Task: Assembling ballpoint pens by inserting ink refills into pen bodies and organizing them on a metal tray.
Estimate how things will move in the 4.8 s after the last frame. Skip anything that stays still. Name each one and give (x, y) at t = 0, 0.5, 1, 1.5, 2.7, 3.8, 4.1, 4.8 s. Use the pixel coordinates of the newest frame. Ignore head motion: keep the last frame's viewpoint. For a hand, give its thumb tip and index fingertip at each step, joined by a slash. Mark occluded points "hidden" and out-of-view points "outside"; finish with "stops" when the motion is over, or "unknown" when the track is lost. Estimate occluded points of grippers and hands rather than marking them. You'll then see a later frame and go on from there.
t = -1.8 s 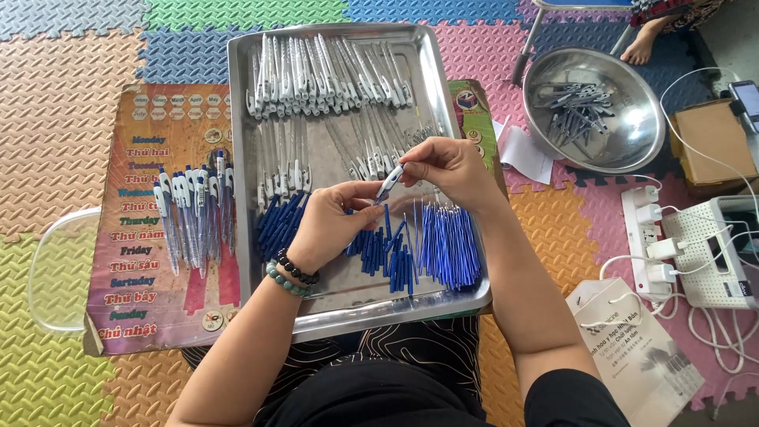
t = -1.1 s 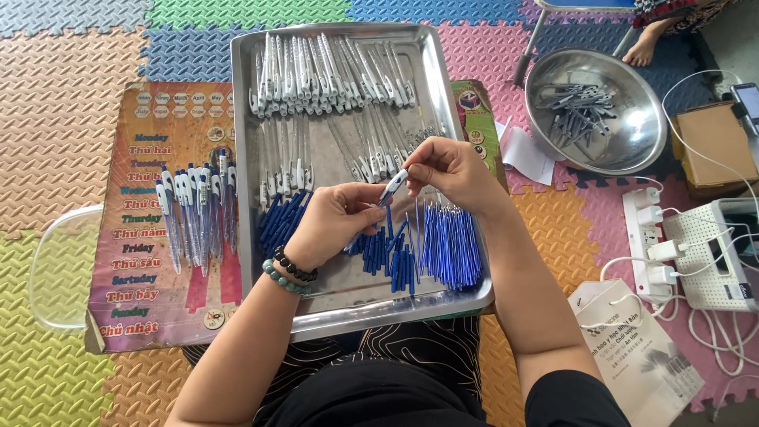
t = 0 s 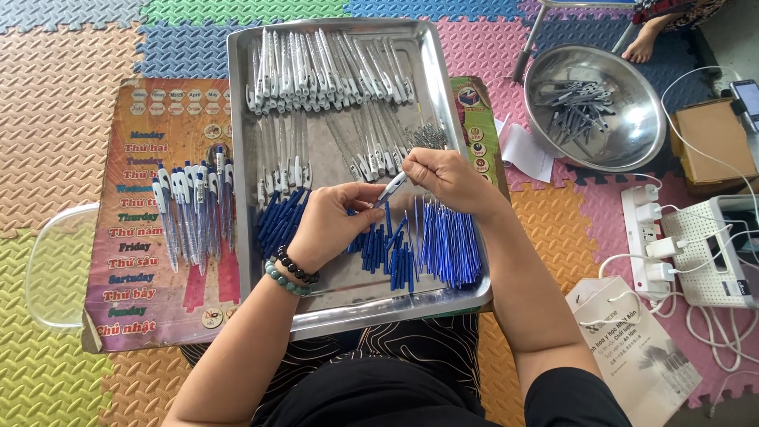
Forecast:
clear pen with white clip: (387, 193) (389, 194) (389, 191) (387, 189) (386, 195) (211, 195) hidden hidden
left hand: (380, 218)/(381, 191) (381, 221)/(383, 194) (379, 212)/(383, 186) (382, 214)/(383, 187) (381, 219)/(381, 192) (220, 210)/(201, 189) (256, 182)/(243, 166) (350, 173)/(349, 167)
right hand: (404, 162)/(415, 187) (405, 158)/(426, 190) (404, 156)/(425, 192) (408, 161)/(409, 162) (406, 158)/(410, 177) (434, 151)/(438, 150) (433, 187)/(431, 186) (424, 155)/(423, 152)

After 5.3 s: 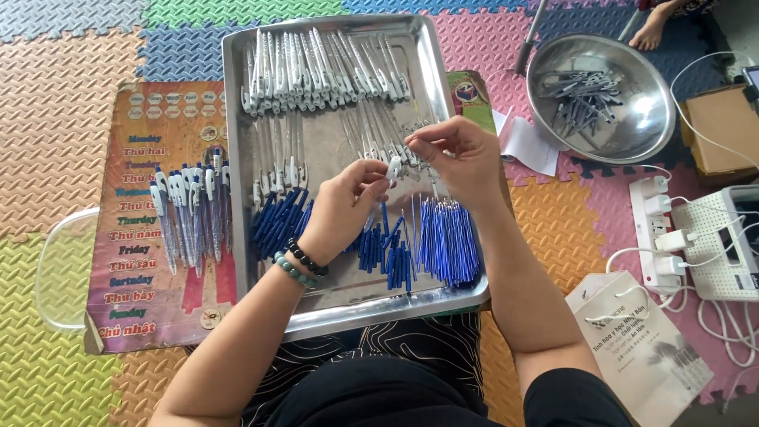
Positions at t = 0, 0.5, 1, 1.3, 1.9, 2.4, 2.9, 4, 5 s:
clear pen with white clip: (387, 185) (377, 186) (362, 181) (364, 183) (386, 198) (382, 195) (357, 176) (363, 184) (385, 193)
thin blue ink refill: hidden hidden hidden (412, 229) (418, 119) (383, 192) hidden hidden hidden
blue pen plunger: hidden hidden hidden hidden hidden hidden hidden (392, 212) (407, 149)
left hand: (383, 184)/(387, 169) (371, 181)/(377, 166) (358, 177)/(361, 157) (358, 180)/(364, 160) (379, 205)/(392, 182) (375, 196)/(387, 175) (344, 170)/(351, 141) (353, 175)/(357, 146) (379, 197)/(389, 173)
right hand: (407, 147)/(418, 137) (400, 167)/(399, 160) (412, 242)/(413, 235) (412, 203)/(409, 200) (403, 157)/(444, 77) (397, 161)/(395, 164) (385, 224)/(387, 222) (399, 225)/(401, 212) (410, 144)/(414, 128)

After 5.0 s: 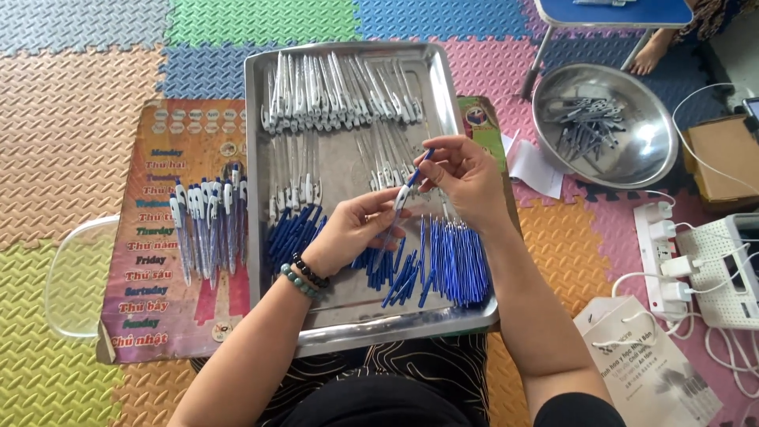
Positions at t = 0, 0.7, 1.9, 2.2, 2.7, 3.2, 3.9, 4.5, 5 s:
clear pen with white clip: (397, 209) (394, 204) (386, 204) (386, 205) (388, 204) (369, 190) (151, 209) hidden hidden
bunch of assembled pens: (211, 221) (211, 221) (211, 221) (211, 221) (211, 221) (211, 221) (211, 221) (214, 214) (204, 199)
blue pen plunger: (420, 167) (417, 174) (407, 184) hidden hidden hidden hidden hidden hidden
left hand: (392, 213)/(401, 189) (386, 210)/(396, 190) (380, 202)/(393, 189) (379, 204)/(392, 191) (382, 204)/(395, 190) (368, 189)/(371, 165) (159, 210)/(144, 194) (256, 237)/(189, 176) (220, 227)/(174, 193)
right hand: (423, 163)/(427, 147) (423, 164)/(423, 158) (406, 182)/(402, 179) (405, 185)/(401, 183) (407, 181)/(406, 186) (423, 163)/(421, 161) (428, 201)/(430, 195) stops

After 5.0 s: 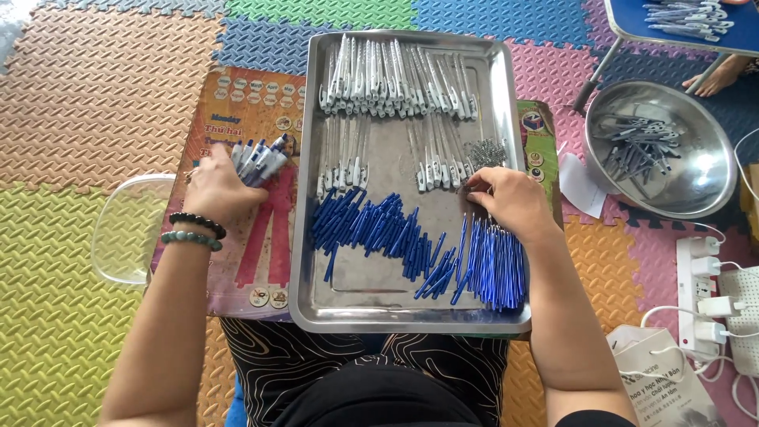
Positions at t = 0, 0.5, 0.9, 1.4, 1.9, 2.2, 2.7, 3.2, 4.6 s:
bunch of assembled pens: (251, 166) (89, 86) (186, 165) (165, 173) hidden hidden hidden hidden hidden
left hand: (261, 195)/(222, 156) (131, 121)/(115, 108) (195, 187)/(175, 179) (154, 154)/(119, 122) (127, 79)/(120, 77) (461, 177)/(484, 172) (457, 184)/(470, 180) (439, 172)/(441, 153) (450, 191)/(456, 166)
right hand: (471, 199)/(471, 189) (522, 201)/(519, 181) (544, 218)/(544, 200) (538, 224)/(534, 201) (510, 205)/(509, 193) (493, 194)/(488, 187) (503, 179)/(495, 163) (492, 168)/(497, 158) (508, 163)/(509, 158)

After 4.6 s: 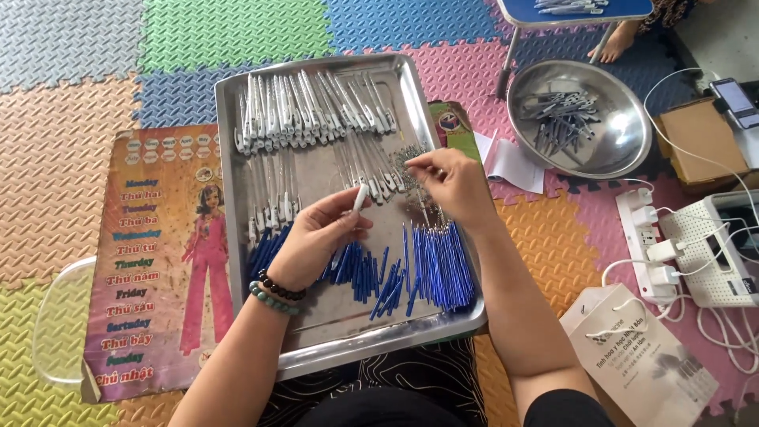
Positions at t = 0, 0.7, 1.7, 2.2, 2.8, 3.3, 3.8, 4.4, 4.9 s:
clear pen with white clip: (355, 211) (343, 219) (367, 229) (368, 229) (334, 215) (341, 219) (367, 231) (365, 227) (359, 217)
thin blue ink refill: (406, 255) (407, 257) (402, 166) (384, 187) hidden hidden hidden hidden hidden
blue pen plunger: hidden hidden hidden hidden hidden (384, 266) (394, 174) (386, 189) (383, 187)
left hand: (355, 214)/(360, 187) (344, 208)/(348, 188) (370, 233)/(376, 203) (370, 236)/(378, 206) (335, 205)/(327, 165) (341, 208)/(336, 173) (369, 232)/(375, 206) (367, 229)/(374, 206) (356, 213)/(368, 200)
right hand: (408, 174)/(407, 168) (411, 254)/(414, 251) (401, 177)/(430, 123) (388, 189)/(393, 158) (381, 272)/(385, 263) (393, 275)/(391, 261) (392, 173)/(403, 148) (390, 176)/(394, 169) (390, 180)/(390, 176)

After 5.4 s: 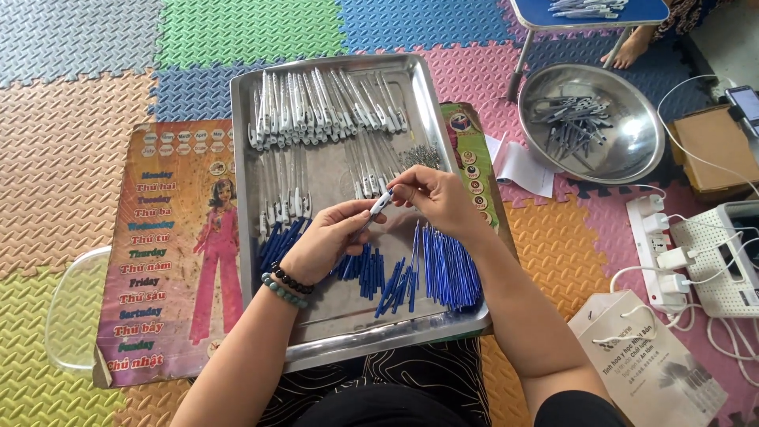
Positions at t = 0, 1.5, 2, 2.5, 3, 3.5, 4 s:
clear pen with white clip: (372, 213) (184, 242) stops
clear pen with white clip: hidden hidden hidden hidden (390, 213) (389, 215) (375, 206)
left hand: (365, 213)/(380, 200) (247, 187)/(238, 170) (365, 195)/(366, 190) (371, 175)/(381, 168) (391, 215)/(393, 193) (391, 216)/(395, 193) (377, 203)/(377, 182)
right hand: (394, 188)/(393, 189) (422, 201)/(422, 198) (418, 195)/(416, 188) (415, 175)/(413, 168) (410, 177)/(417, 167) (406, 185)/(407, 183) (429, 268)/(419, 259)

